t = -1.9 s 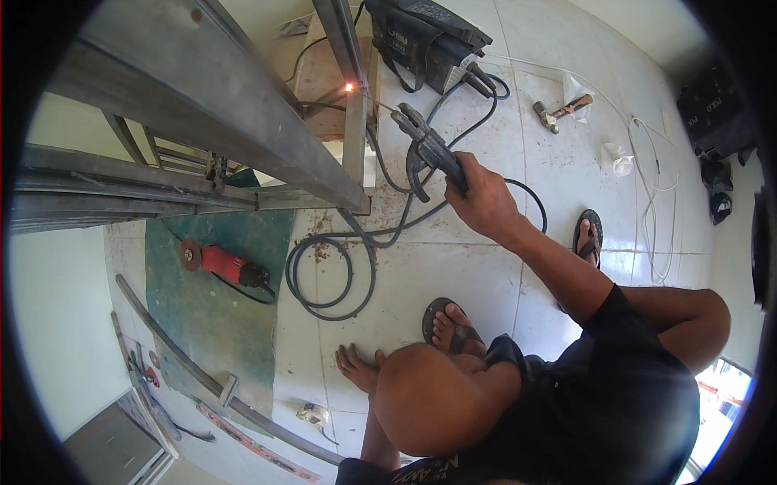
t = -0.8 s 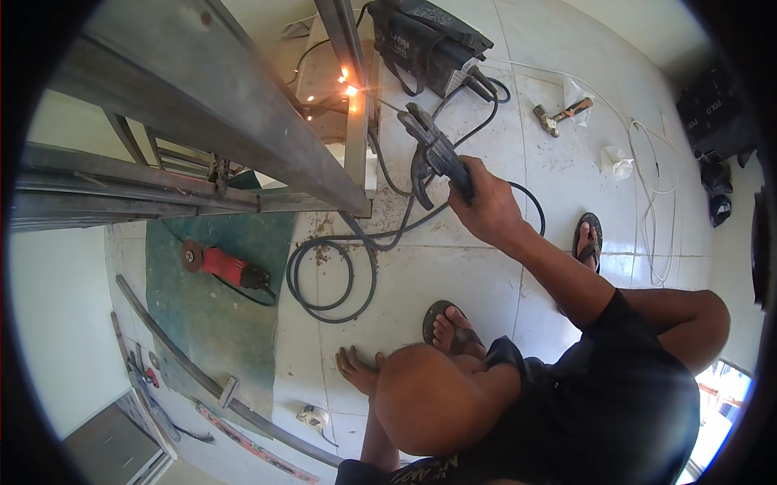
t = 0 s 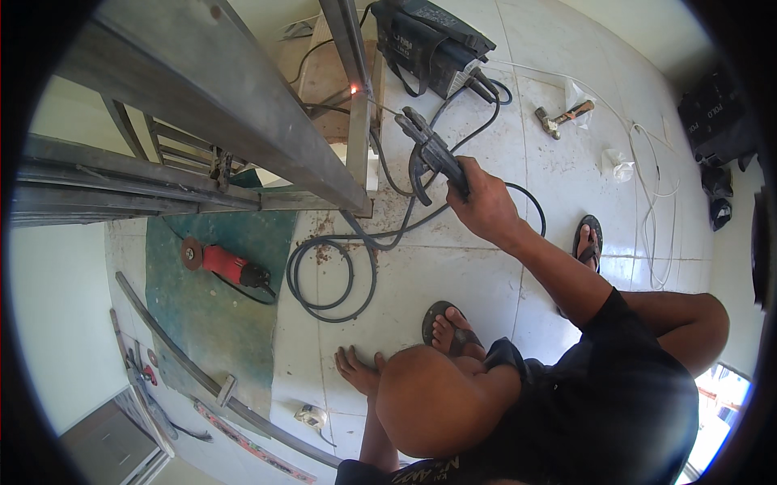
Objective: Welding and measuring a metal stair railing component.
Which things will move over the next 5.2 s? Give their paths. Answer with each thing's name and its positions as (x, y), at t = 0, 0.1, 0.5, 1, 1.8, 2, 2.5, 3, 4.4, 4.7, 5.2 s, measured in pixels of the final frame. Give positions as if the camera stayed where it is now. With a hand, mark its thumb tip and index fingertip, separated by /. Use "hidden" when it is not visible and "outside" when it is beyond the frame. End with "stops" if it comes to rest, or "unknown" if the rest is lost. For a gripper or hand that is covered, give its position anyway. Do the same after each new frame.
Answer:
black welding electrode holder: (435, 152) (434, 152) (433, 150) (434, 151) (469, 164) (467, 162) (463, 163) (473, 153) (528, 118) (574, 111) (552, 137)
right hand: (455, 189)/(458, 162) (453, 188)/(457, 162) (452, 186)/(456, 160) (452, 188)/(456, 162) (476, 203)/(484, 178) (474, 201)/(483, 179) (471, 202)/(480, 183) (480, 193)/(488, 177) (532, 161)/(532, 155) (587, 150)/(583, 145) (568, 170)/(564, 166)

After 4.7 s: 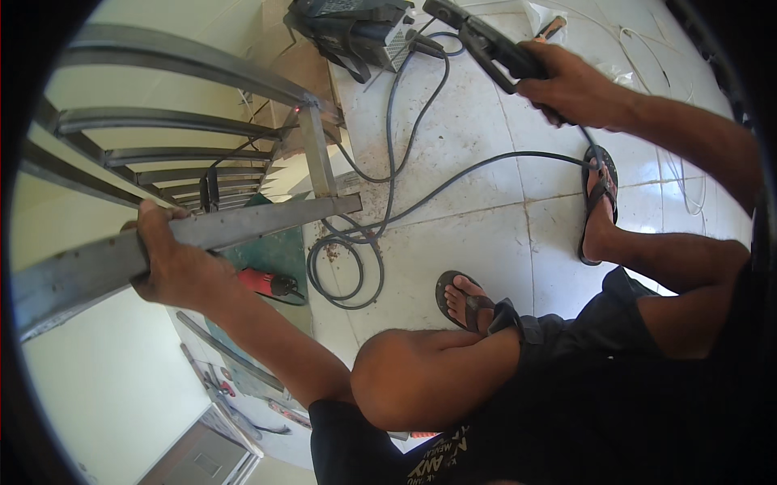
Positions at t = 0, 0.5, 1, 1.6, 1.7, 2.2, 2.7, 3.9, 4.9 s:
black welding electrode holder: (495, 46) (502, 78) (519, 82) (534, 87) (527, 84) (526, 93) (526, 92) (524, 88) (531, 82)
left hand: (148, 202)/(147, 215) (139, 245)/(143, 250) (288, 190)/(251, 208) (316, 170)/(295, 178) (315, 170)/(295, 179) (317, 137)/(280, 151) (320, 167)/(307, 178) (219, 200)/(179, 277) (175, 233)/(174, 239)
right hand: (526, 86)/(525, 81) (531, 110)/(527, 106) (540, 104)/(533, 100) (552, 110)/(549, 103) (548, 111)/(545, 105) (544, 117)/(542, 110) (545, 116)/(542, 109) (541, 114)/(536, 109) (542, 111)/(541, 105)

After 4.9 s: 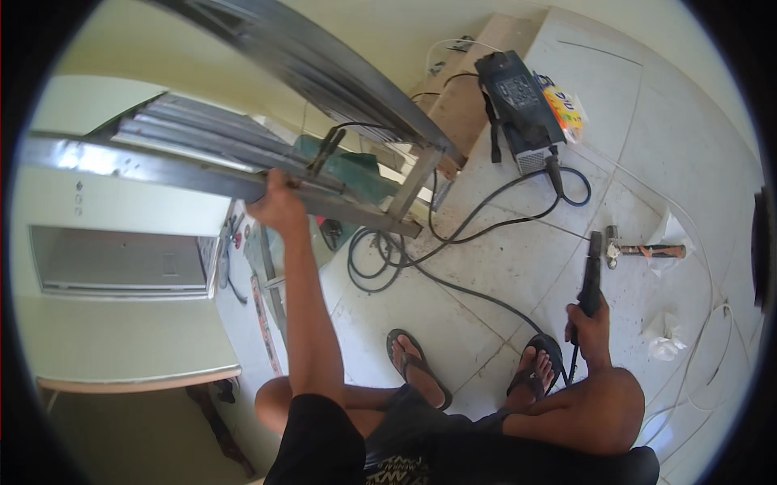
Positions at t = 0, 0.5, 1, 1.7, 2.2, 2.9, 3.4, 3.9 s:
black welding electrode holder: (591, 279) (654, 301) (661, 294) (659, 265) hidden hidden hidden hidden
left hand: (279, 170)/(276, 170) (265, 162)/(264, 165) (228, 153)/(229, 137) (202, 154)/(206, 138) (234, 141)/(237, 141) (299, 212)/(300, 201) (315, 213)/(308, 216) (252, 194)/(266, 164)
right hand: (573, 306)/(580, 300) (638, 289)/(634, 301) (648, 282)/(640, 293) (647, 252)/(641, 261) (649, 248)/(664, 240) (133, 161)/(154, 149) (133, 161)/(152, 161) (228, 14)/outside

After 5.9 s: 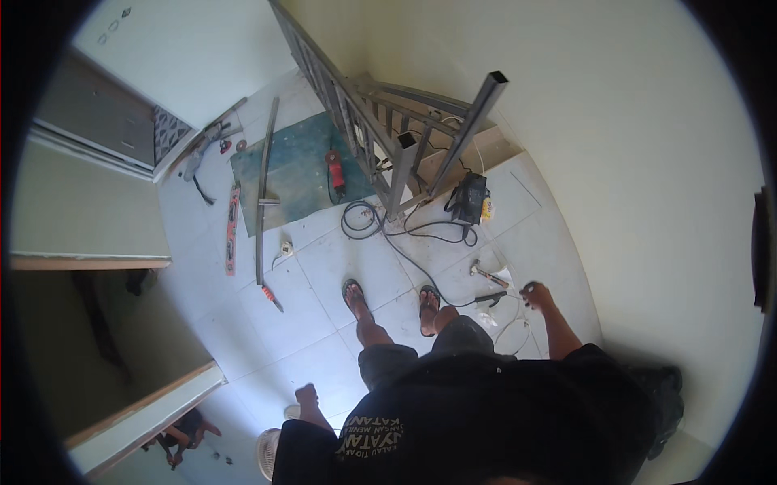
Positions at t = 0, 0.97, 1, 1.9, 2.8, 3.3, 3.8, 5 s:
left hand: (311, 381)/(313, 385) (363, 126)/(360, 141) (361, 121)/(358, 137) (363, 134)/(342, 134) (367, 132)/(352, 133) (365, 126)/(350, 126) (367, 123)/(351, 122) (365, 124)/(346, 116)
right hand: (519, 293)/(523, 292) (478, 86)/(497, 61) (471, 84)/(489, 59) (481, 94)/(495, 83) (485, 99)/(497, 90) (489, 99)/(498, 91) stops

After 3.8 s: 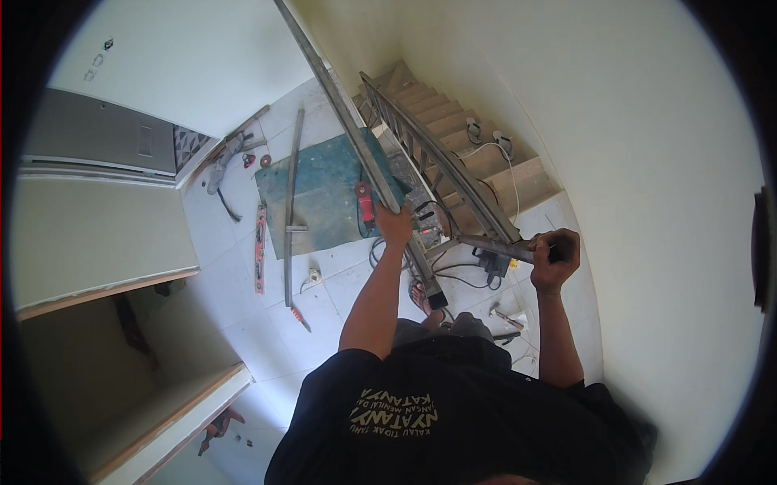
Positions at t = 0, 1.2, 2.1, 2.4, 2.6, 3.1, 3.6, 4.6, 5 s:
left hand: (404, 204)/(388, 199) (402, 202)/(381, 189) (408, 288)/(423, 264) (412, 286)/(430, 272) (411, 289)/(428, 275) (418, 285)/(433, 272) (430, 277)/(436, 274) (372, 449)/(377, 448) (382, 452)/(387, 450)
right hand: (542, 240)/(553, 234) (542, 237)/(553, 232) (555, 212)/(533, 227) (561, 216)/(536, 234) (560, 218)/(534, 235) (556, 217)/(537, 233) (555, 218)/(537, 234) (565, 221)/(564, 209) (459, 380)/(465, 377)

